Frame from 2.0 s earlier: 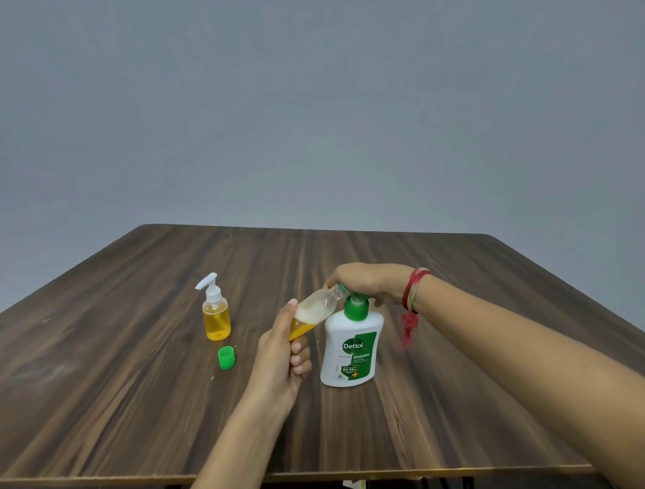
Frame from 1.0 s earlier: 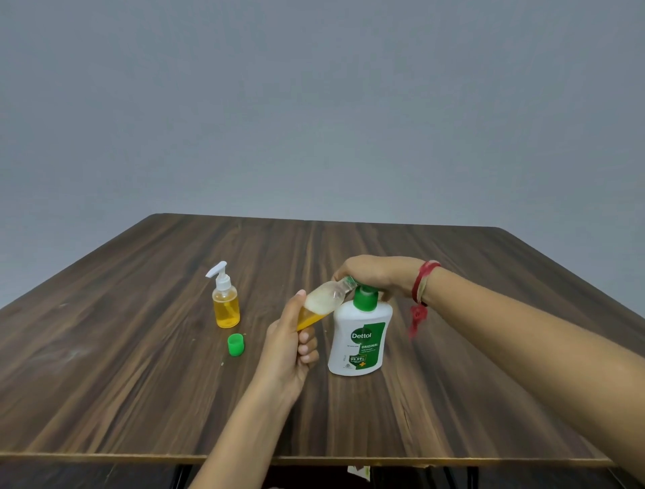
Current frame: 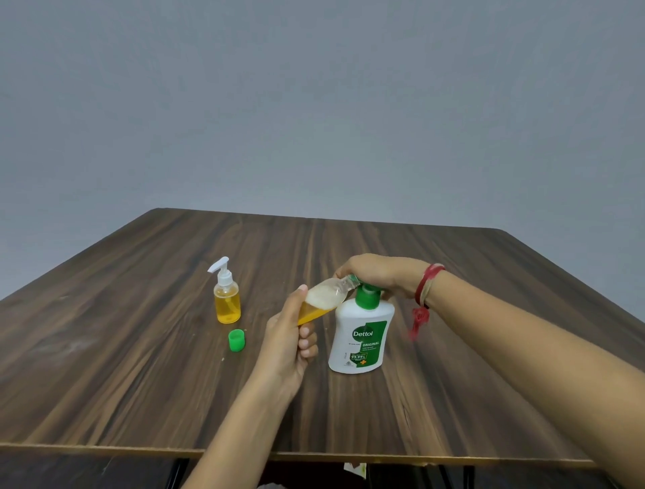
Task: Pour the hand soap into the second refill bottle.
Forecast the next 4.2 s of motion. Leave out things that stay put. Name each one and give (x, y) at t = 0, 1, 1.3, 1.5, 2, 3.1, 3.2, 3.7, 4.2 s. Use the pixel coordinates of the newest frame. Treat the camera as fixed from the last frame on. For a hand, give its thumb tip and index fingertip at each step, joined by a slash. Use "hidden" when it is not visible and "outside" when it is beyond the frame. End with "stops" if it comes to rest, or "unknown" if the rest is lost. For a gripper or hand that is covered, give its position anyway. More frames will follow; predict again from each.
right hand: (345, 284)/(339, 298) (346, 278)/(342, 285) (346, 277)/(340, 283) (342, 278)/(339, 287) (343, 282)/(341, 293) (344, 278)/(345, 281) (347, 278)/(343, 285) (342, 285)/(346, 292) (347, 284)/(343, 297)

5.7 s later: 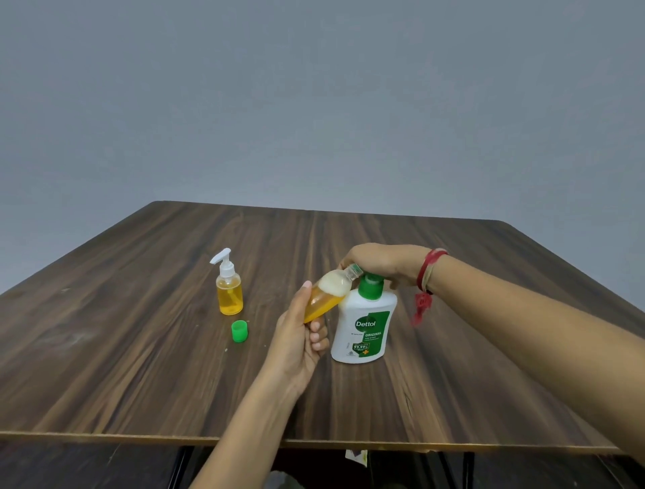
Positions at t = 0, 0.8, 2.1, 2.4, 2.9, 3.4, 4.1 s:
left hand: (311, 282)/(323, 301) (312, 281)/(323, 303) (314, 284)/(324, 302) (316, 287)/(327, 301) (315, 288)/(329, 305) (316, 291)/(329, 309) (307, 297)/(334, 310)
right hand: (345, 273)/(340, 279) (343, 269)/(338, 274) (341, 271)/(339, 283) (342, 272)/(340, 284) (342, 272)/(338, 285) (345, 269)/(341, 278) (329, 222)/(331, 267)

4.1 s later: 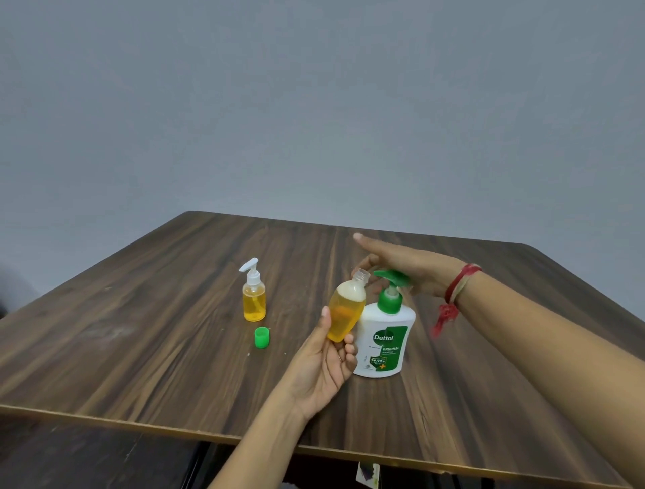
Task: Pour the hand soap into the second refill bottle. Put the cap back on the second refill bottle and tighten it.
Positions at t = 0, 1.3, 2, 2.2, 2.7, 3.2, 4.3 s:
oval clear refill bottle: (346, 308) (227, 341) (295, 381) (294, 379) (296, 387) (296, 388) (281, 350)
green bottle cap: (262, 337) (272, 328) (280, 332) (287, 339) (294, 344) (282, 384) (277, 314)
left hand: (329, 308)/(354, 322) (225, 361)/(245, 341) (311, 407)/(310, 375) (307, 403)/(310, 373) (314, 402)/(315, 365) (317, 407)/(314, 364) (295, 365)/(294, 337)
right hand: (352, 238)/(352, 281) (268, 329)/(270, 318) (280, 324)/(290, 307) (292, 328)/(299, 306) (264, 368)/(301, 295) (308, 348)/(281, 325) (308, 327)/(311, 284)

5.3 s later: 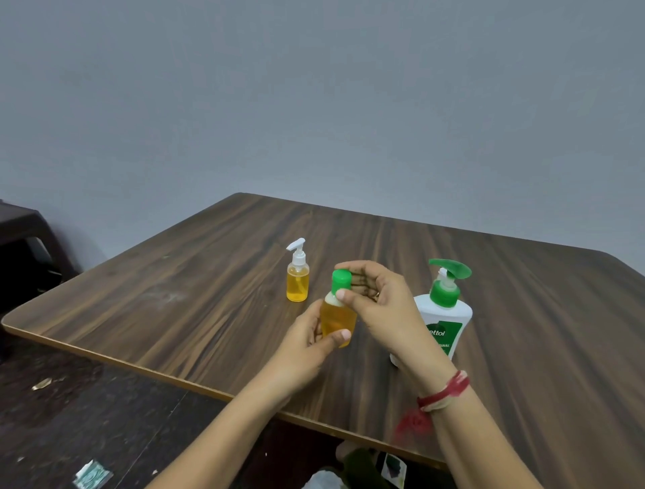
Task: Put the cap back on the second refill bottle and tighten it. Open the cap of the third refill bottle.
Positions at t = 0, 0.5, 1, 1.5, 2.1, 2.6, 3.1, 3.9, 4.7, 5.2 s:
oval clear refill bottle: (338, 316) (326, 310) (327, 299) (339, 300) (346, 295) stops
slim clear refill bottle: hidden hidden hidden hidden hidden (469, 274) (383, 220) (326, 338) (337, 327) (341, 336)
white bottle cap: (442, 272) (442, 272) (442, 272) hidden hidden (493, 257) (424, 180) (331, 290) (342, 292) (293, 291)
left hand: (354, 329)/(348, 307) (337, 321)/(333, 297) (338, 313)/(333, 302) (341, 318)/(326, 285) (363, 299)/(354, 270) (364, 290)/(359, 279) (305, 240)/(316, 230) (372, 304)/(341, 273) (354, 299)/(360, 285) (305, 291)/(304, 278)
right hand: (337, 292)/(333, 268) (319, 291)/(329, 277) (333, 278)/(334, 262) (385, 237)/(395, 199) (442, 296)/(457, 277) (458, 278)/(469, 272) (377, 226)/(383, 208) (326, 336)/(320, 309) (326, 335)/(331, 303) (329, 346)/(334, 322)

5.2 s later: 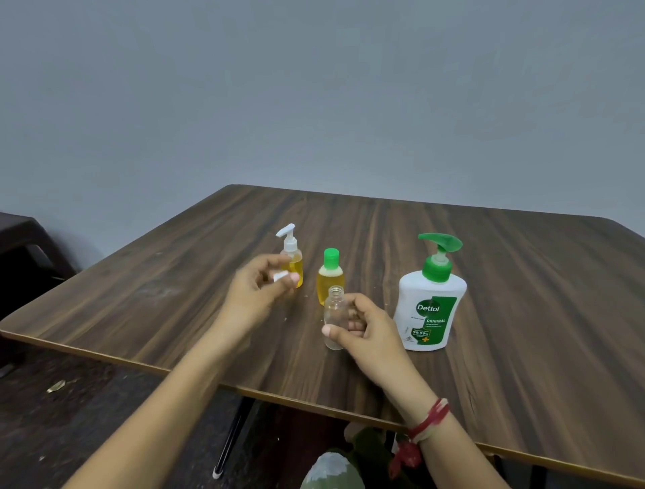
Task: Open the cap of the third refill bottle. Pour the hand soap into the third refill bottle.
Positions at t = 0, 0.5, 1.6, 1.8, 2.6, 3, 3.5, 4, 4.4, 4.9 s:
slim clear refill bottle: (336, 320) (340, 319) (357, 304) (353, 288) (400, 259) (397, 265) (390, 253) (392, 266) stops
white bottle cap: (282, 277) (300, 316) hidden hidden (305, 312) stops
left hand: (296, 277)/(294, 264) (309, 324)/(300, 310) (370, 309)/(365, 292) (359, 268)/(364, 271) (400, 234)/(403, 256) (404, 262)/(401, 252) (374, 231)/(383, 248) (373, 243)/(383, 269) (368, 237)/(386, 264) (373, 241)/(387, 269)
right hand: (323, 329)/(327, 305) (326, 330)/(333, 308) (349, 331)/(364, 274) (415, 253)/(435, 216) (414, 239)/(398, 249) (412, 243)/(395, 255) (410, 247)/(396, 258) (419, 257)/(401, 261) (418, 249)/(394, 256) (417, 247)/(397, 257)

